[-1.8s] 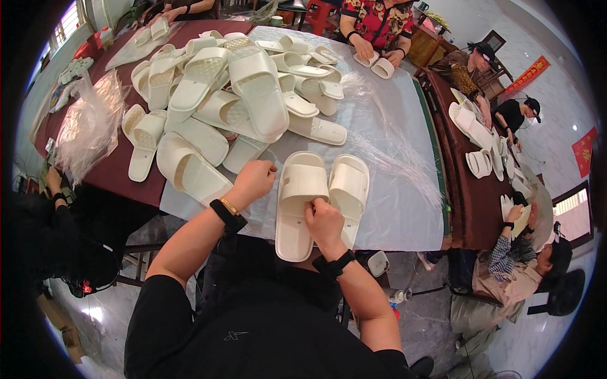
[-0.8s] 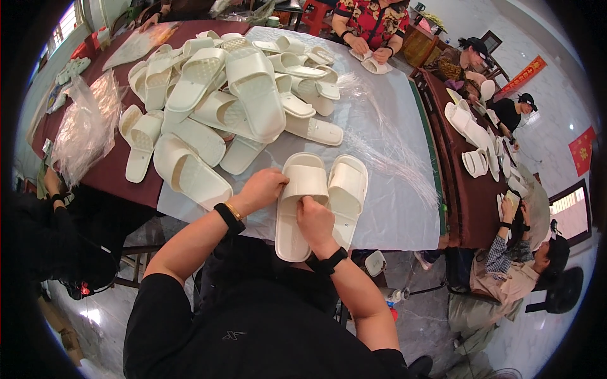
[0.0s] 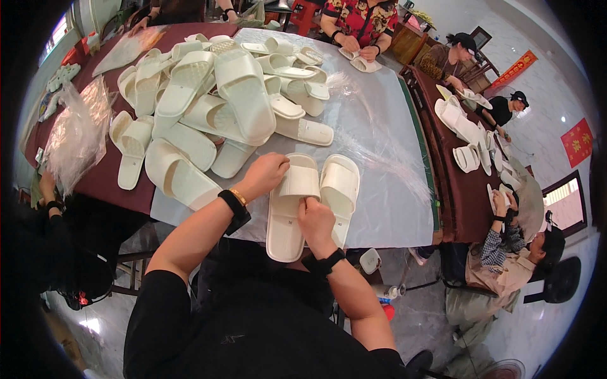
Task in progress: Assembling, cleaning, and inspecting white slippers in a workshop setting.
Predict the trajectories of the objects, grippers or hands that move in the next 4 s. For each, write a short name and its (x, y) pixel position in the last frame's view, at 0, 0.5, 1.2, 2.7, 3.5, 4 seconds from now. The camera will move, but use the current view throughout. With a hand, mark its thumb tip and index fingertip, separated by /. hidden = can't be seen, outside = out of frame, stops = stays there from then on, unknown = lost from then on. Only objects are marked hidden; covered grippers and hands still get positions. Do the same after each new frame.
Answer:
white slide slipper: (339, 196) (339, 196) (339, 196) (339, 196) (331, 207) (328, 213)
thin clear plastic tie: (296, 178) (292, 179) (298, 176) (310, 177) (327, 156) (316, 162)
left hand: (287, 164)/(287, 162) (288, 167)/(286, 164) (295, 165)/(290, 161) (287, 165)/(290, 166) (300, 161)/(300, 154) (307, 165)/(306, 159)
right hand: (302, 200)/(305, 207) (294, 197)/(298, 205) (296, 197)/(299, 201) (336, 194)/(334, 193) (354, 166)/(355, 163) (325, 163)/(325, 160)

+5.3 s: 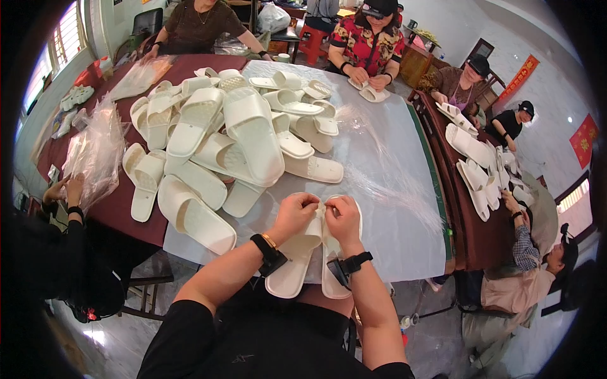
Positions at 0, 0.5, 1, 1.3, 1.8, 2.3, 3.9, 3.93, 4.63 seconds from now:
white slide slipper: (296, 252) (294, 249) (293, 250) (293, 251) (293, 249) (293, 237) (131, 182) stops
white slide slipper: (338, 248) (337, 248) (338, 248) (337, 249) (338, 247) (339, 244) (107, 195) stops
thin clear plastic tie: (322, 204) (322, 205) (322, 205) (321, 207) (323, 210) (316, 245) hidden hidden hidden
left hand: (315, 205)/(316, 202) (317, 208)/(317, 204) (318, 206)/(317, 201) (318, 208)/(316, 206) (314, 210)/(310, 209) (311, 257)/(305, 248) (270, 210)/(275, 195) (276, 221)/(281, 206) (280, 244)/(281, 244)
right hand: (330, 208)/(329, 206) (329, 209)/(328, 207) (327, 208)/(327, 207) (326, 209)/(327, 206) (328, 211)/(329, 208) (358, 206)/(363, 200) (369, 224)/(363, 224) (376, 223)/(370, 223) (470, 210)/(474, 212)

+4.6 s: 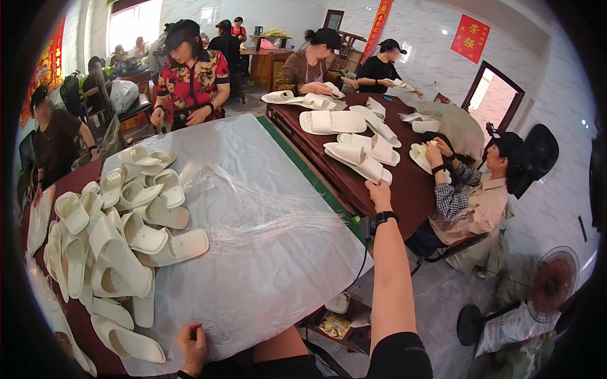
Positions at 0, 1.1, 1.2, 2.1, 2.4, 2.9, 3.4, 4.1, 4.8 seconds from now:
white slide slipper: (358, 165) (358, 165) (358, 165) (346, 160) (340, 159) (313, 204) (199, 299) (201, 310) (202, 326)
white slide slipper: (363, 160) (363, 160) (363, 160) (351, 155) (343, 153) (309, 198) (228, 326) (243, 362) (233, 318)
left hand: (200, 329)/(201, 328) (202, 335)/(201, 331) (203, 334)/(202, 331) (203, 334)/(202, 331) (203, 334)/(203, 331) (205, 333)/(204, 331) (203, 326)/(193, 314) (203, 297)/(185, 276) (210, 313)/(195, 286)
right hand: (366, 182)/(373, 180) (370, 176)/(375, 178) (370, 177)/(374, 178) (366, 163)/(389, 170) (353, 161)/(377, 167) (342, 186)/(344, 177) (223, 297)/(208, 274) (243, 351)/(242, 341) (231, 315)/(223, 308)

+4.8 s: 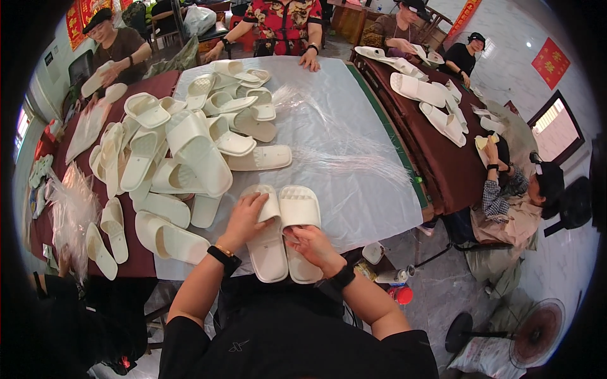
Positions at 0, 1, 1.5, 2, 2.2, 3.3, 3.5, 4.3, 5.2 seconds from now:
bundle of clear plastic ties: (353, 163) (353, 163) (353, 163) (353, 163) (353, 163) (343, 153) (329, 133) (397, 108) (415, 127)
thin clear plastic tie: hidden (321, 176) (310, 203) (320, 193) (317, 207) (326, 173) hidden hidden hidden
left hand: (273, 224)/(267, 196) (266, 221)/(260, 195) (314, 211)/(311, 199) (316, 220)/(312, 222) (312, 240)/(308, 241) (318, 188)/(317, 181) (317, 186)/(322, 174) (320, 190)/(326, 178) (323, 174)/(327, 160)
right hand: (294, 230)/(288, 222) (319, 184)/(321, 184) (310, 198)/(307, 203) (322, 165)/(319, 168) (328, 152)/(324, 157) (330, 165)/(336, 163) (329, 141)/(345, 139) (414, 79)/(412, 81) (450, 102)/(447, 102)

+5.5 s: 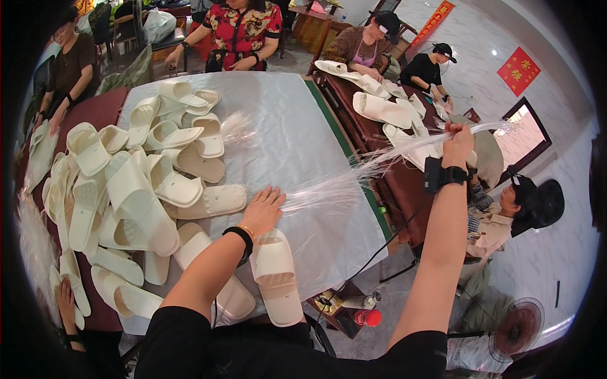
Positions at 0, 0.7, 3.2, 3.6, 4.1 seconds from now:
bundle of clear plastic ties: (422, 144) (374, 31) (271, 126) stops
thin clear plastic tie: hidden hidden (245, 308) (242, 305) (246, 290)
right hand: (464, 124)/(459, 126) (383, 58)/(385, 56) (327, 329)/(333, 306) (250, 308)/(247, 304) (248, 290)/(249, 292)

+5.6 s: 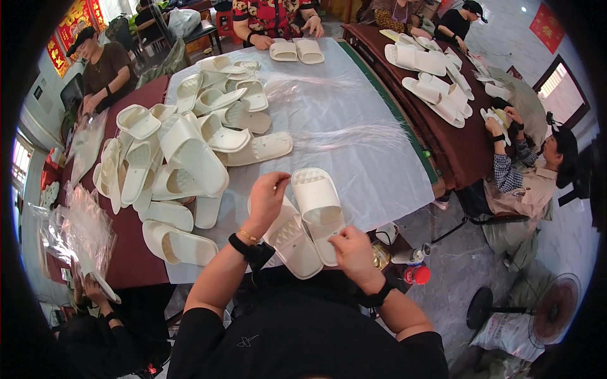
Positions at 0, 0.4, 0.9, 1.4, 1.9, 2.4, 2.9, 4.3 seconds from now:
thin clear plastic tie: (308, 208) (307, 199) (313, 191) (309, 191) (309, 189) (306, 189) (305, 187) (312, 185)
left hand: (284, 181)/(284, 177) (304, 180)/(305, 178) (311, 181)/(311, 179) (309, 181)/(308, 180) (303, 180)/(303, 179) (301, 177)/(300, 175) (302, 176)/(302, 176) (307, 177)/(306, 176)
right hand: (336, 245)/(333, 241) (316, 236)/(312, 231) (316, 225)/(310, 219) (310, 223)/(308, 218) (315, 216)/(311, 210) stops

